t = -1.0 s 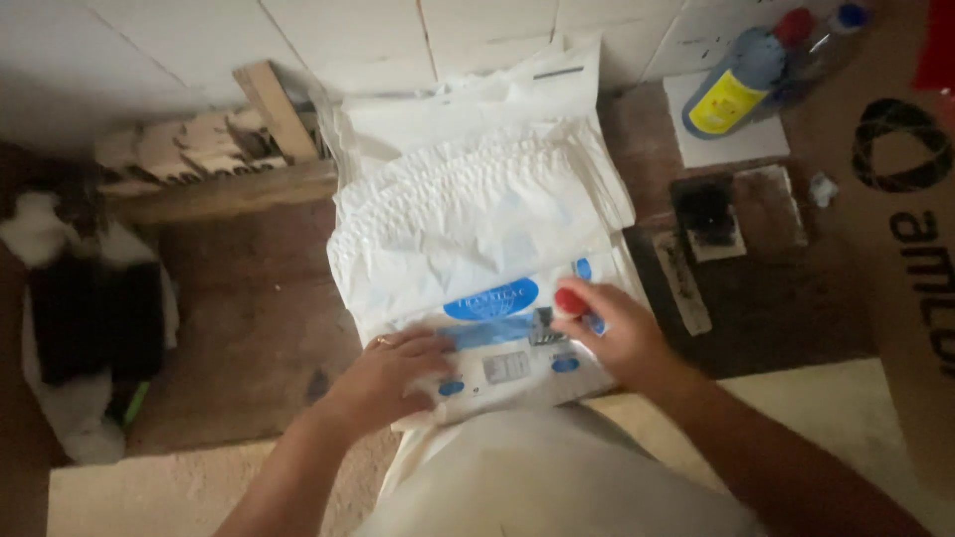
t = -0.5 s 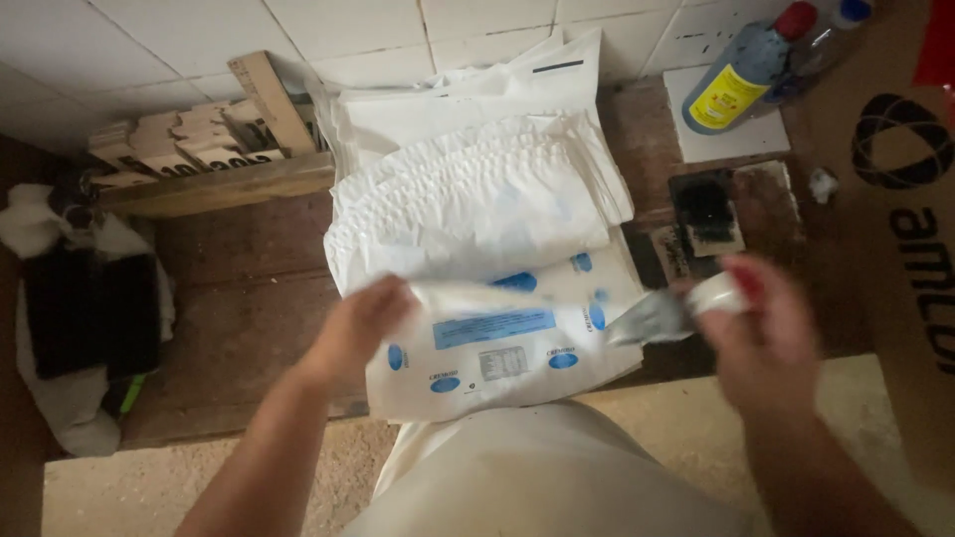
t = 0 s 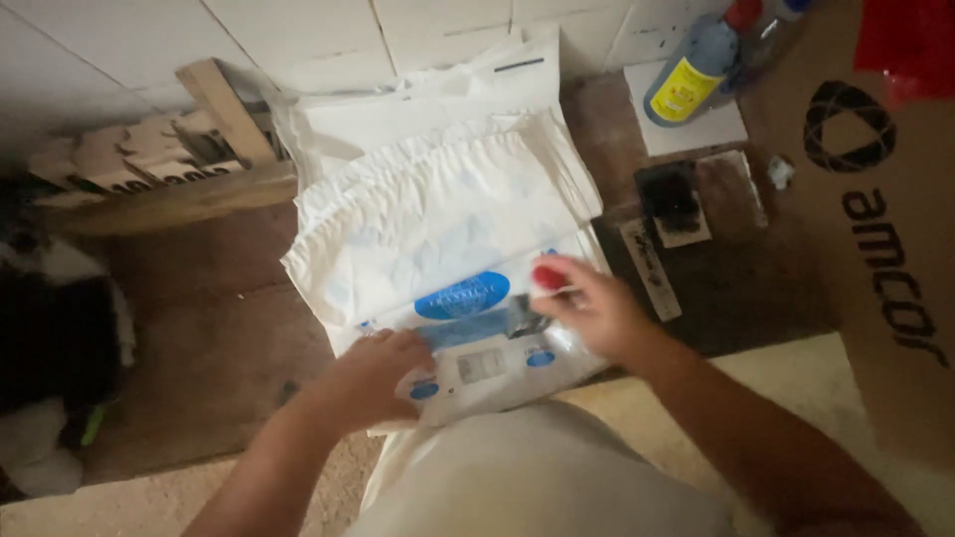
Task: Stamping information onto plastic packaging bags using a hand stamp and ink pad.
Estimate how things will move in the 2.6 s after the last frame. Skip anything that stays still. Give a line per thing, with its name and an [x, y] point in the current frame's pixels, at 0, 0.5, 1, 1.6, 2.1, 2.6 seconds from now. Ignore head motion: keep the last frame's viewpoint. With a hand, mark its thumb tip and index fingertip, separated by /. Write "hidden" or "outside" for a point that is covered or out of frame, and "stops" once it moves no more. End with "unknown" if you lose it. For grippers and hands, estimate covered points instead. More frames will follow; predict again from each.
hand stamp with red knob: [534, 300] [722, 166] [698, 156] [555, 306] [609, 262] [668, 293]
white plastic bag with blue print: [475, 331] [478, 323] [440, 224] [438, 234] stops
left hand: [416, 413]/[441, 367] [417, 359]/[418, 364] [361, 274]/[323, 249] [409, 403]/[429, 364] [403, 395]/[418, 373] [409, 377]/[421, 368]
right hand: [535, 310]/[539, 267] [731, 175]/[758, 126] [701, 158]/[728, 118] [551, 316]/[555, 281] [623, 267]/[640, 222] [698, 288]/[701, 256]

